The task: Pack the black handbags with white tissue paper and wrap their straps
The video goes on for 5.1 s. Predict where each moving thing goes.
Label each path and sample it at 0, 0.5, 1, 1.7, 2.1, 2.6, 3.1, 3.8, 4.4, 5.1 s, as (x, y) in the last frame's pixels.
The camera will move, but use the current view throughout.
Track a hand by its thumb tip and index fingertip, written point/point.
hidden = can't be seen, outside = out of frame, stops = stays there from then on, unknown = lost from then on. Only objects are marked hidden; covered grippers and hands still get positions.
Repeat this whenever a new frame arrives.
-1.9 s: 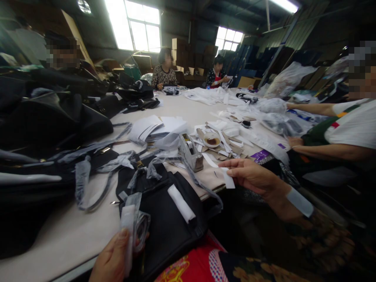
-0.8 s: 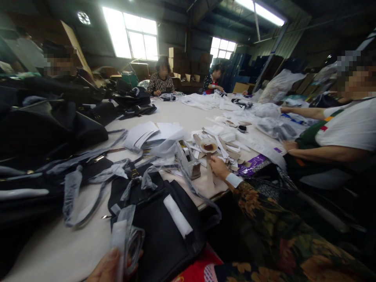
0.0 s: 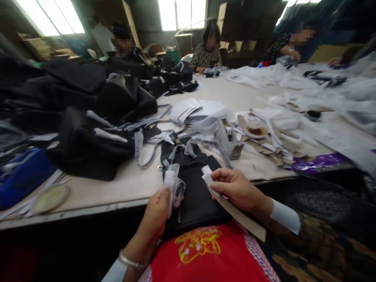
white paper strip with brown backing: (230, 208) (201, 213) (196, 205) (179, 197) (171, 193) (174, 193) (176, 193) (167, 197) stops
coiled wrapped strap with white padding: (173, 190) (172, 194) (171, 188) (167, 187) (162, 189) (164, 189) (165, 189) (169, 197) (172, 195) (173, 195)
left hand: (172, 186)/(176, 194) (166, 188)/(171, 197) (169, 192)/(168, 187) (169, 194)/(171, 193) (163, 194)/(166, 192) (166, 194)/(170, 196) (166, 193)/(174, 201) (171, 198)/(175, 204) (175, 198)/(179, 199) (176, 200)/(179, 199)
right hand: (210, 188)/(207, 182) (195, 211)/(193, 218) (182, 191)/(181, 196) (179, 200)/(189, 205) (171, 195)/(182, 199) (176, 194)/(184, 200) (177, 194)/(181, 189) (162, 195)/(163, 199) (161, 193)/(165, 197) (166, 191)/(163, 190)

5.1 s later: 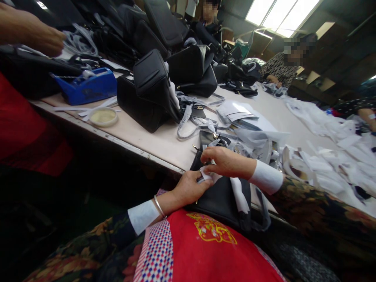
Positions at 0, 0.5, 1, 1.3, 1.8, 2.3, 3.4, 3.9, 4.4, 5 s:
coiled wrapped strap with white padding: (210, 176) (210, 179) (212, 178) (210, 180) (210, 180) (206, 179) (205, 184) (210, 180) stops
right hand: (207, 169)/(204, 167) (210, 176)/(210, 180) (208, 174)/(205, 171) (205, 172)/(209, 175) (205, 173)/(211, 177) (207, 178)/(213, 181) (214, 184)/(211, 182) (309, 167)/(305, 166) unknown

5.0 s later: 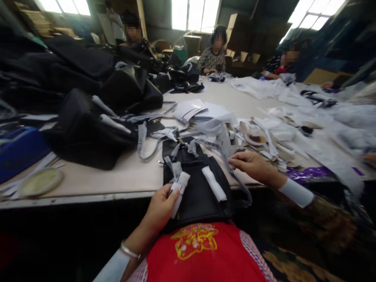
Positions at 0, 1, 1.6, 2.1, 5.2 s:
white paper strip with brown backing: (177, 187) (174, 190) (176, 189) (170, 189) hidden
coiled wrapped strap with white padding: (178, 190) (169, 189) (171, 189) (163, 194) hidden
left hand: (181, 189)/(181, 192) (176, 194)/(179, 196) (176, 193)/(179, 193) (169, 189)/(176, 190) unknown
right hand: (228, 163)/(230, 169) (172, 190)/(186, 200) (178, 195)/(184, 201) (169, 190)/(177, 195) unknown

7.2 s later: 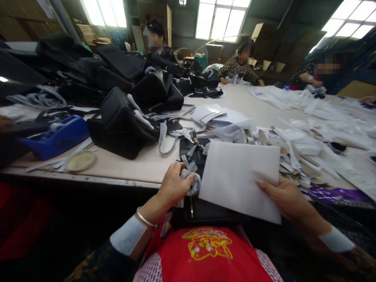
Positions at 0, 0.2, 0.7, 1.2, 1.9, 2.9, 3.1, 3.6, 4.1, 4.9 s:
coiled wrapped strap with white padding: (191, 183) (193, 186) (193, 184) (196, 180) (190, 185) (192, 186) (191, 186) (192, 188) (184, 202) (190, 183)
white foam wrapping sheet: (241, 180) (245, 183) (235, 200) (227, 194) (217, 186) (209, 188) (208, 189) (213, 196) (212, 203) (211, 190)
small white foam roll: hidden hidden hidden hidden hidden hidden hidden hidden (222, 190) (267, 248)
left hand: (192, 174)/(187, 166) (191, 184)/(183, 170) (193, 184)/(192, 182) (195, 178)/(193, 179) (188, 180)/(189, 184) (176, 195)/(182, 188) (173, 197)/(173, 195) (188, 175)/(190, 170) (208, 176)/(218, 175) (226, 182)/(229, 174)
right hand: (255, 180)/(253, 178) (259, 184)/(258, 182) (246, 196)/(241, 194) unknown

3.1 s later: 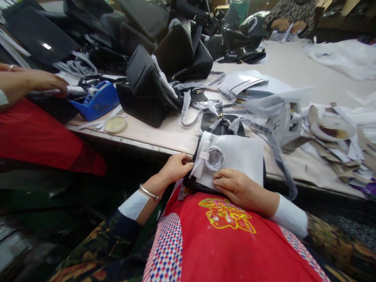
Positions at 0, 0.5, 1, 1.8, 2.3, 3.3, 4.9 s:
coiled wrapped strap with white padding: (212, 157) (214, 158) (202, 169) (207, 163) stops
white foam wrapping sheet: (232, 161) (236, 168) (232, 174) (231, 163) (233, 156) (228, 168) (228, 168)
small white foam roll: hidden hidden (244, 166) (285, 224) (283, 221) (250, 178) hidden
long strap in translucent wrapping: (280, 161) (280, 161) (280, 161) (280, 161) (280, 161) (280, 161) (272, 121)
left hand: (193, 165)/(193, 163) (212, 144)/(215, 140) (234, 148)/(246, 149) (252, 159)/(257, 151) (257, 192)/(264, 181) (241, 164)/(248, 152) (343, 93)/(321, 111)
right hand: (219, 185)/(212, 186) (253, 170)/(253, 173) (248, 165)/(252, 159) (287, 224)/(273, 210) (287, 224)/(275, 213) (254, 174)/(249, 173) (308, 137)/(278, 142)

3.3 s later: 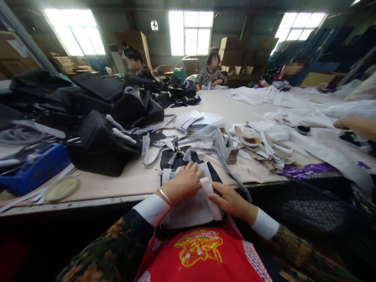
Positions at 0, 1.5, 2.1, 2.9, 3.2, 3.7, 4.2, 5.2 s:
long strap in translucent wrapping: (230, 174) (204, 148) (203, 154) (214, 152) (236, 159) (236, 179) (238, 182) (206, 160)
left hand: (201, 187)/(204, 174) (215, 131)/(220, 138) (198, 130)/(205, 133) unknown
right hand: (208, 194)/(207, 194) (212, 158)/(208, 163) (205, 158)/(207, 165) (249, 183)/(251, 192) unknown

